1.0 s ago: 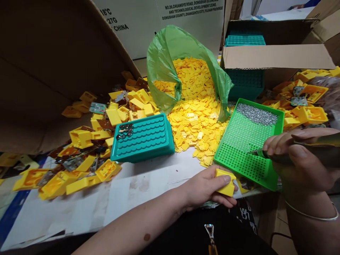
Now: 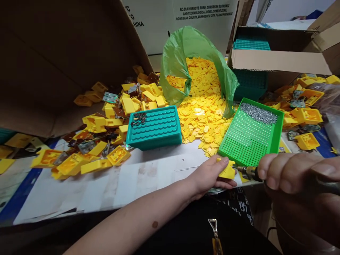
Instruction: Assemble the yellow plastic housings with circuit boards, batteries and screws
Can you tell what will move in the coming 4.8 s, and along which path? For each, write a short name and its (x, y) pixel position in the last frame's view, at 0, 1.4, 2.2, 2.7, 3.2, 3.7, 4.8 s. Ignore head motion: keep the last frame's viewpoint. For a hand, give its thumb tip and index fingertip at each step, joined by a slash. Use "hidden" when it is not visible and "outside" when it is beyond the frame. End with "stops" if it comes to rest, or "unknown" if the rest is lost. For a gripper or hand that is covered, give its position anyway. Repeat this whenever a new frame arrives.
yellow plastic housing: (227, 169) (146, 212) hidden hidden hidden hidden hidden
yellow plastic housing: (118, 155) (118, 155) (123, 181) (125, 199) (146, 179) (159, 162) (183, 188)
small circuit board with wired speaker: hidden hidden hidden (142, 189) (162, 179) (170, 162) (177, 170)
left hand: (230, 157)/(230, 164) (157, 216)/(158, 207) (122, 189)/(123, 184) (127, 204)/(129, 190) (148, 188)/(148, 167) (164, 170)/(161, 159) (179, 194)/(183, 189)

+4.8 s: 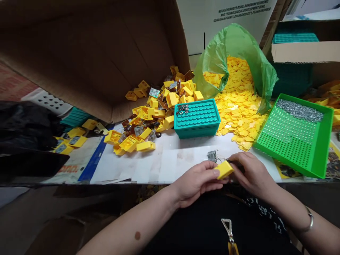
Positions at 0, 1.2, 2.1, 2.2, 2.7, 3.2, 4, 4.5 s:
yellow plastic housing: (224, 170) (215, 163) (212, 175) (211, 174) (211, 178) (203, 163) (201, 163) (198, 164)
small circuit board with wired speaker: (212, 156) (217, 149) (218, 155) (214, 155) (221, 167) hidden hidden hidden
left hand: (222, 173)/(223, 172) (221, 176)/(213, 154) (224, 182)/(217, 165) (223, 181)/(215, 165) (219, 186)/(219, 168) (208, 171)/(209, 152) (209, 182)/(209, 154) (201, 182)/(208, 154)
right hand: (231, 166)/(230, 165) (226, 163)/(223, 163) (226, 167)/(221, 155) (228, 163)/(222, 160) (231, 169)/(220, 157) (221, 181)/(207, 176) (221, 176)/(204, 171) (218, 180)/(203, 175)

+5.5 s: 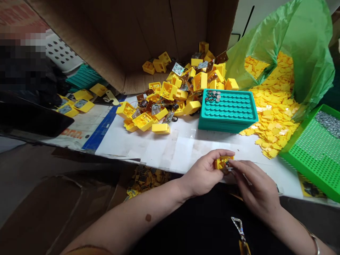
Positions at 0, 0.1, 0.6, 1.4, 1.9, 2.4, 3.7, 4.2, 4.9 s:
yellow plastic housing: (224, 164) (225, 163) (224, 163) (226, 167) (225, 166) (224, 164) (255, 170) (266, 170) (289, 171)
small circuit board with wired speaker: (228, 168) (228, 167) (230, 165) (227, 167) (225, 169) (223, 165) (255, 169) (266, 170) (289, 171)
left hand: (231, 178)/(235, 157) (230, 174)/(235, 157) (232, 171)/(233, 154) (233, 186)/(238, 160) (226, 190)/(238, 158) (226, 163)/(232, 153) (258, 175)/(263, 163) (271, 178)/(273, 165) (292, 176)/(294, 167)
right hand: (238, 173)/(229, 164) (235, 172)/(229, 165) (236, 169)/(233, 165) (237, 186)/(225, 176) (239, 176)/(225, 163) (235, 169)/(229, 159) (266, 181)/(258, 167) unknown

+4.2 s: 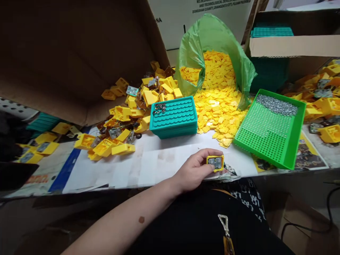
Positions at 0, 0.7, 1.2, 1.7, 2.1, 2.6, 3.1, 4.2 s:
electric screwdriver: (327, 145) (339, 119) (333, 117) (317, 157) (316, 158) hidden hidden hidden
yellow plastic housing: (215, 163) (239, 157) (239, 157) (241, 157) (240, 157) (233, 160) (173, 160) (161, 150)
small circuit board with wired speaker: (215, 163) (239, 157) (239, 157) (241, 157) (240, 157) (233, 160) hidden hidden
left hand: (218, 169)/(221, 156) (240, 161)/(245, 152) (241, 161)/(245, 152) (243, 161)/(247, 151) (242, 161)/(247, 150) (230, 164)/(239, 151) (177, 170)/(176, 155) (153, 150)/(160, 141)

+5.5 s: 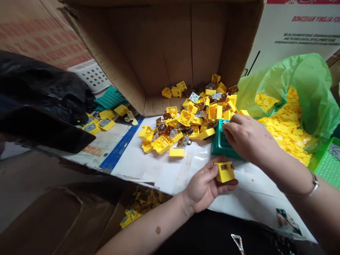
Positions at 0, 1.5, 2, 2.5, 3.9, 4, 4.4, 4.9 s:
yellow plastic housing: (225, 171) (245, 184) (247, 189) (251, 187) (312, 211) (313, 212) (308, 206) (305, 205)
small yellow battery cover: hidden (281, 175) (260, 196) (253, 191) (315, 209) (315, 210) (310, 205) (307, 203)
left hand: (218, 165)/(224, 160) (252, 179)/(249, 180) (254, 185)/(251, 187) (264, 201)/(256, 183) (320, 204)/(312, 207) (321, 204)/(312, 207) (317, 201)/(309, 204) (313, 195)/(306, 200)
right hand: (226, 134)/(228, 139) (281, 177)/(273, 168) (266, 200)/(261, 200) (258, 194)/(257, 197) outside outside outside outside

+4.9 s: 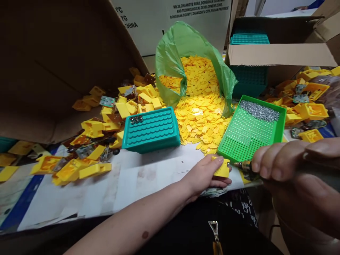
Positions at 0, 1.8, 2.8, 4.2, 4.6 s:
yellow plastic housing: (221, 167) (218, 176) hidden hidden hidden
yellow plastic housing: hidden hidden (60, 189) hidden (140, 194)
small circuit board with wired speaker: hidden hidden (83, 184) (66, 190) (152, 182)
left hand: (223, 157)/(225, 162) (220, 163)/(219, 169) (43, 196)/(67, 173) unknown

